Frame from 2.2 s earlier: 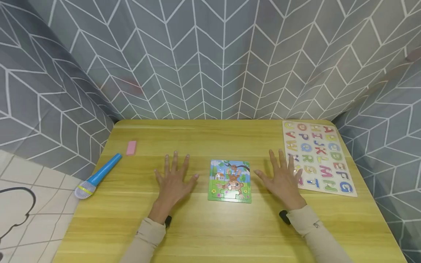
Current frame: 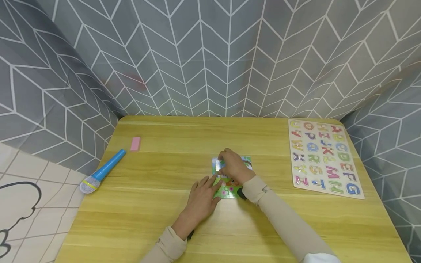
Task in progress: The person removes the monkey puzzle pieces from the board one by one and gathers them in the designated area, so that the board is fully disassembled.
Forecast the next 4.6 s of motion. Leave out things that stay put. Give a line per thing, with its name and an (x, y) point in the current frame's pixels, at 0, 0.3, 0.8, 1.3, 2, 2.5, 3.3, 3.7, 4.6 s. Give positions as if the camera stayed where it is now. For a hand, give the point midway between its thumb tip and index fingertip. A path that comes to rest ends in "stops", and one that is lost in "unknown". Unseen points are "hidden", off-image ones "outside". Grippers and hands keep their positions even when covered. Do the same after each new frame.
monkey puzzle board: (231, 178) (231, 178) (231, 178) (231, 178) (226, 180) (221, 174) stops
puzzle piece with sky and leaves: (220, 165) (220, 165) (221, 165) (224, 166) (229, 153) (252, 156) (247, 159) stops
left hand: (220, 191) (220, 191) (219, 192) (214, 192) (214, 187) (208, 183) (205, 179) (206, 179) (210, 180)
right hand: (216, 167) (216, 167) (217, 166) (221, 164) (231, 149) (253, 152) (248, 154) (247, 155) (217, 162)

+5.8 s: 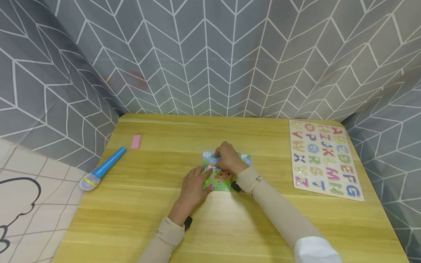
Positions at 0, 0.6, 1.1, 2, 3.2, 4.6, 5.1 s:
puzzle piece with monkey legs: hidden hidden (220, 158) (221, 160) (244, 161) (260, 160) (258, 160)
right hand: (213, 163) (213, 160) (217, 159) (215, 166) (238, 161) (264, 156) (263, 158)

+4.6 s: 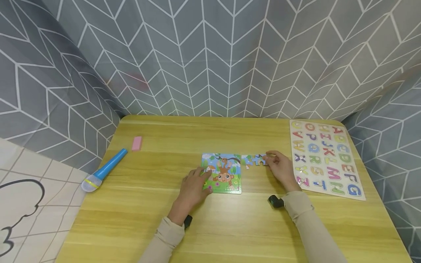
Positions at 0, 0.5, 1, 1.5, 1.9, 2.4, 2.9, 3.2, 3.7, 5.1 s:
right hand: (265, 156) (263, 158) (263, 159) (263, 158) (246, 157) (230, 165) (225, 169) (225, 170) (225, 168) (228, 155)

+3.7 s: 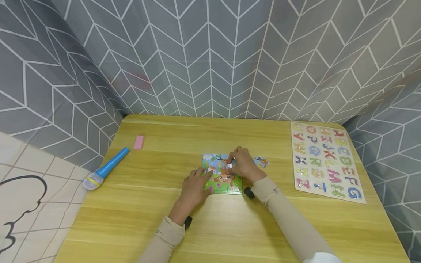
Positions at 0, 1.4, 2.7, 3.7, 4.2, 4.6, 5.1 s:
puzzle piece with branch tip: (232, 164) (235, 161) (260, 162) (273, 164) stops
right hand: (226, 168) (229, 156) (262, 157) (277, 158) (279, 160) (281, 161) (237, 169)

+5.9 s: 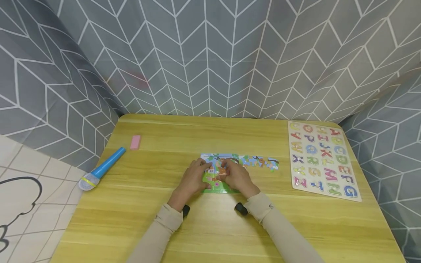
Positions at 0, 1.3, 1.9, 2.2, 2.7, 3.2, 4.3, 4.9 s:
green puzzle piece with lettering: (211, 172) (211, 172) (269, 167) (288, 169) (284, 168) (255, 178) hidden (247, 177)
right hand: (217, 174) (212, 177) (274, 165) (293, 167) (289, 165) (259, 174) (227, 175) (211, 178)

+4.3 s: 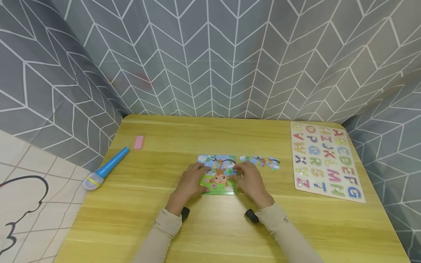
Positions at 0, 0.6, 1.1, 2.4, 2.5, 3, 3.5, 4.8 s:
puzzle piece with monkey face: (218, 175) (218, 175) (217, 174) (220, 170) (223, 170) (252, 177) (262, 178) (262, 178)
left hand: (209, 180) (209, 180) (209, 180) (208, 180) (209, 180) (209, 180) (209, 180) (228, 183)
right hand: (229, 175) (213, 178) (212, 176) (214, 170) (216, 170) (247, 169) (261, 170) (231, 192)

